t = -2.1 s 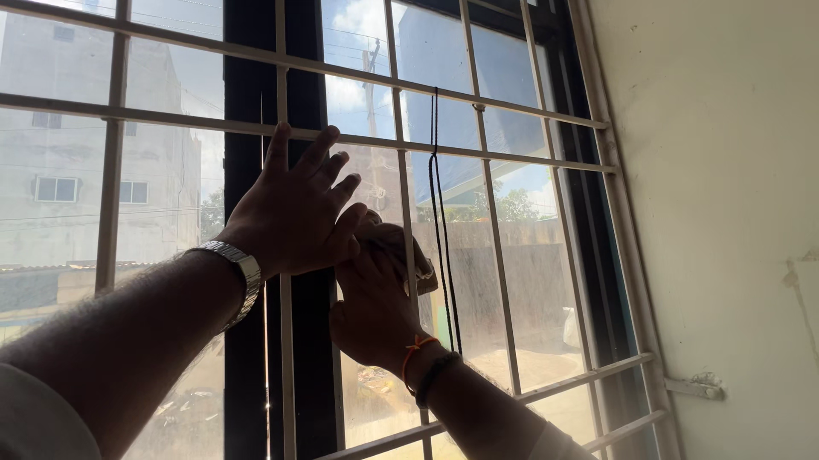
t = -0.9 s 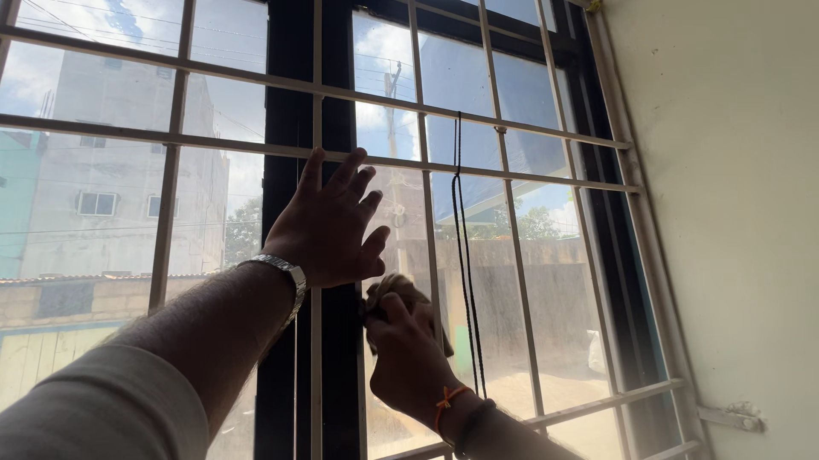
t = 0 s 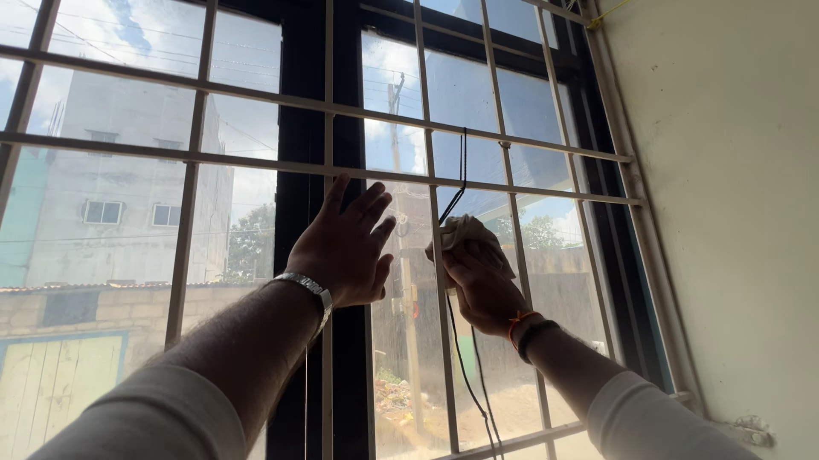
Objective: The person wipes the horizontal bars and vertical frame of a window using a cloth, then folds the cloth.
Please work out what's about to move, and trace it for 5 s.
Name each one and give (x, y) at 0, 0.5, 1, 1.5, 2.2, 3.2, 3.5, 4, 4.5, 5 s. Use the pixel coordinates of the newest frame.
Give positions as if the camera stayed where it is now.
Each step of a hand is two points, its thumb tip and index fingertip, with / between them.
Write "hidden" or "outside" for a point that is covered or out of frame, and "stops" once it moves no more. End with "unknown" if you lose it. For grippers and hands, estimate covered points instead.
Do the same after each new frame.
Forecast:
beige cleaning cloth: (470, 243) (472, 184) (473, 364) (464, 203) (469, 365) (513, 226) (496, 221) (537, 252) (465, 87) (437, 76)
left hand: (390, 257)/(386, 212) (385, 264)/(372, 234) (387, 261)/(367, 233) (388, 265)/(380, 230) (394, 265)/(380, 232) (453, 292)/(429, 238) (454, 301)/(424, 242) (450, 231)/(434, 171) (430, 170)/(405, 116) (403, 130)/(394, 94)
right hand: (460, 279)/(437, 247) (445, 227)/(433, 209) (486, 404)/(455, 390) (440, 227)/(436, 205) (467, 390)/(451, 385) (507, 241)/(500, 221) (487, 244)/(480, 223) (530, 238)/(511, 237) (457, 102)/(443, 92) (434, 92)/(422, 88)

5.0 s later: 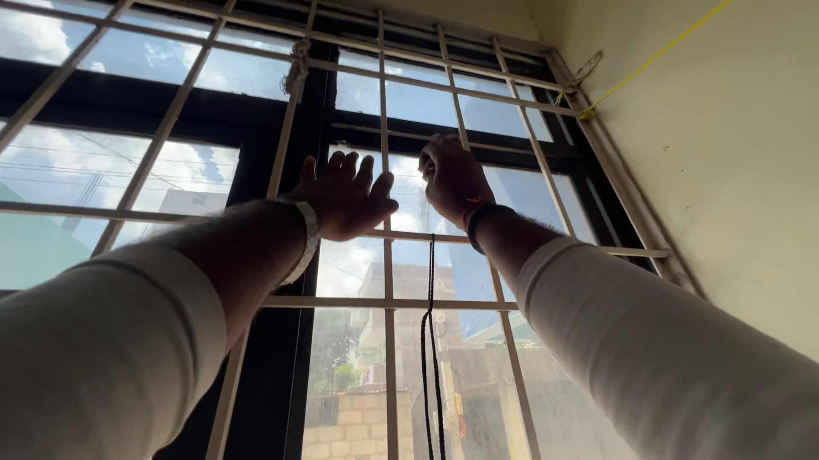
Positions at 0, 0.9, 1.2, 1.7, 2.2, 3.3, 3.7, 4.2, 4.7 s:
beige cleaning cloth: (435, 156) (412, 176) (415, 186) (423, 194) (435, 198) (453, 379) outside (582, 415) (487, 426)
left hand: (395, 216)/(386, 179) (390, 235)/(377, 205) (387, 203)/(377, 191) (393, 199)/(386, 227) (386, 229)/(366, 226) outside/(348, 406) outside/(364, 443) outside/(534, 457) outside/(445, 429)
right hand: (433, 173)/(420, 171) (405, 209)/(386, 163) (418, 208)/(407, 170) (431, 217)/(405, 186) (431, 215)/(412, 198) (419, 453)/(404, 397) outside (585, 430)/(594, 367) (510, 454)/(493, 405)

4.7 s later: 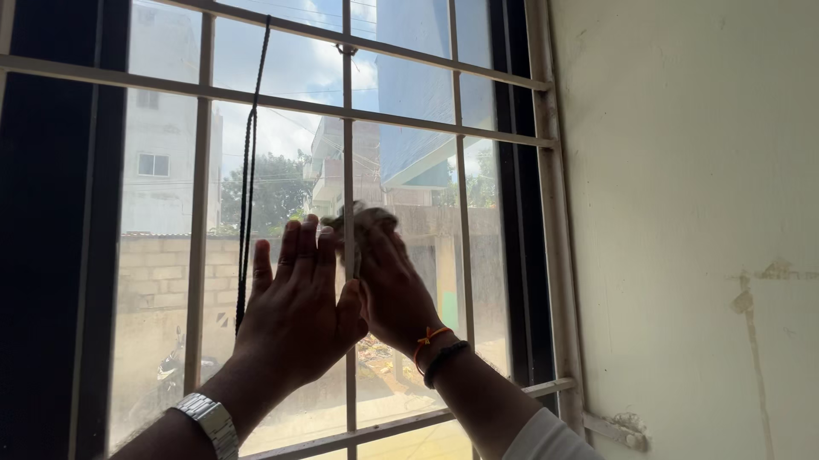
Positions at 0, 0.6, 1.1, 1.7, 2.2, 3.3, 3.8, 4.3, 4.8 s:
beige cleaning cloth: (362, 230) (391, 343) (459, 173) (441, 158) (444, 153) (311, 280) (110, 385) outside outside
left hand: (353, 290)/(322, 229) (341, 298)/(311, 243) (328, 305)/(305, 264) (385, 244)/(408, 177) (402, 219)/(398, 154) (113, 395)/(152, 309) outside outside outside
right hand: (380, 252)/(368, 214) (409, 327)/(384, 295) (463, 181)/(479, 143) (436, 171)/(446, 139) (447, 181)/(439, 149) (320, 258)/(327, 239) (92, 385)/(115, 323) outside outside

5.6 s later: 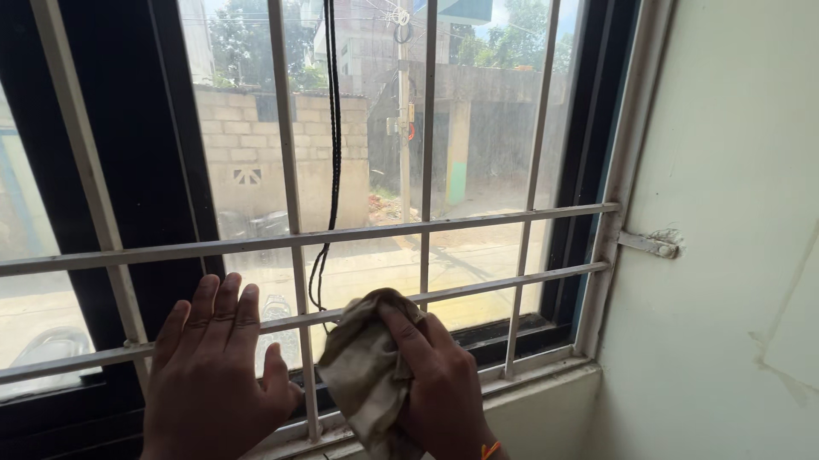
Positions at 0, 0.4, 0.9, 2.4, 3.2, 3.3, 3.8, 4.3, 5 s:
beige cleaning cloth: (369, 364) (459, 345) (575, 306) (455, 306) (357, 277) (341, 286) (119, 323) (179, 304) (185, 292)
left hand: (269, 353)/(243, 299) (281, 349)/(256, 307) (289, 368)/(246, 327) (374, 355)/(361, 298) (240, 375)/(242, 296) (222, 388)/(219, 300) outside outside (50, 395)/(64, 298)
right hand: (382, 352)/(398, 297) (481, 326)/(500, 278) (569, 293)/(583, 265) (443, 306)/(470, 261) (347, 321)/(324, 288) (329, 320)/(308, 294) (96, 397)/(62, 340) (143, 358)/(125, 289) (195, 322)/(180, 261)

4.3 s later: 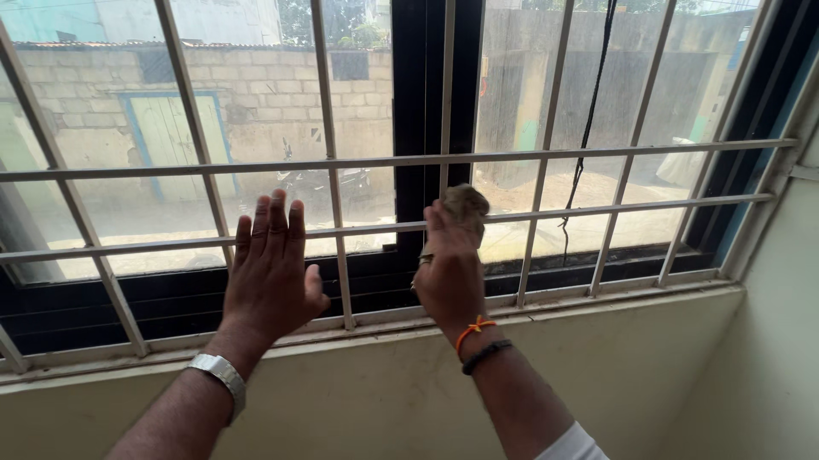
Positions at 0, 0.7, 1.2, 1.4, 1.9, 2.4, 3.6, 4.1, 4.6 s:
beige cleaning cloth: (461, 215) (454, 209) (464, 209) (360, 233) (342, 247) (353, 257) (261, 229) (252, 206) (265, 230)
left hand: (313, 273)/(294, 197) (374, 266)/(375, 210) (326, 265)/(315, 200) (323, 271)/(309, 210) (301, 276)/(303, 218) (298, 284)/(307, 214) (265, 237)/(248, 198) (263, 200)/(234, 159) (274, 237)/(256, 200)
right hand: (438, 247)/(429, 203) (460, 228)/(452, 188) (435, 228)/(434, 181) (354, 276)/(334, 234) (333, 254)/(329, 216) (377, 249)/(368, 214) (268, 228)/(272, 207) (253, 213)/(257, 174) (263, 230)/(261, 207)

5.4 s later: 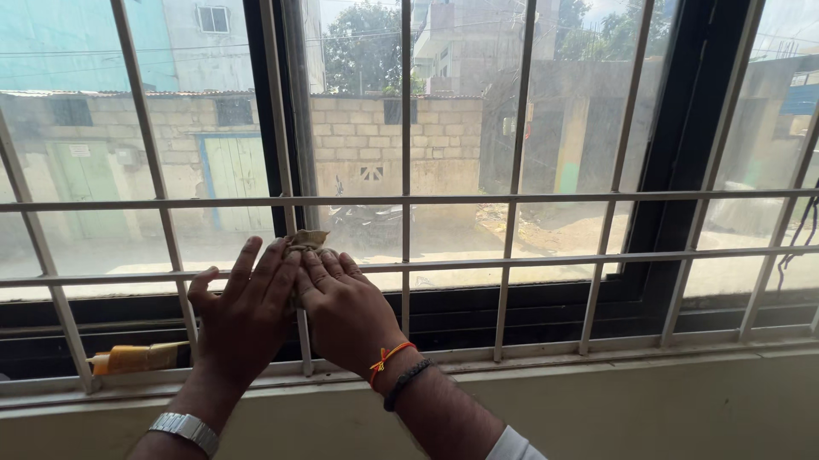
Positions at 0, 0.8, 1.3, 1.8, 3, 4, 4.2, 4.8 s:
beige cleaning cloth: (305, 245) (326, 251) (341, 254) (299, 265) outside outside outside hidden
left hand: (290, 293)/(286, 257) (333, 232)/(327, 195) (346, 262)/(333, 226) (318, 312)/(302, 273) outside outside outside outside
right hand: (308, 301)/(297, 265) (328, 259)/(339, 206) (350, 266)/(341, 232) (323, 314)/(317, 288) outside unknown

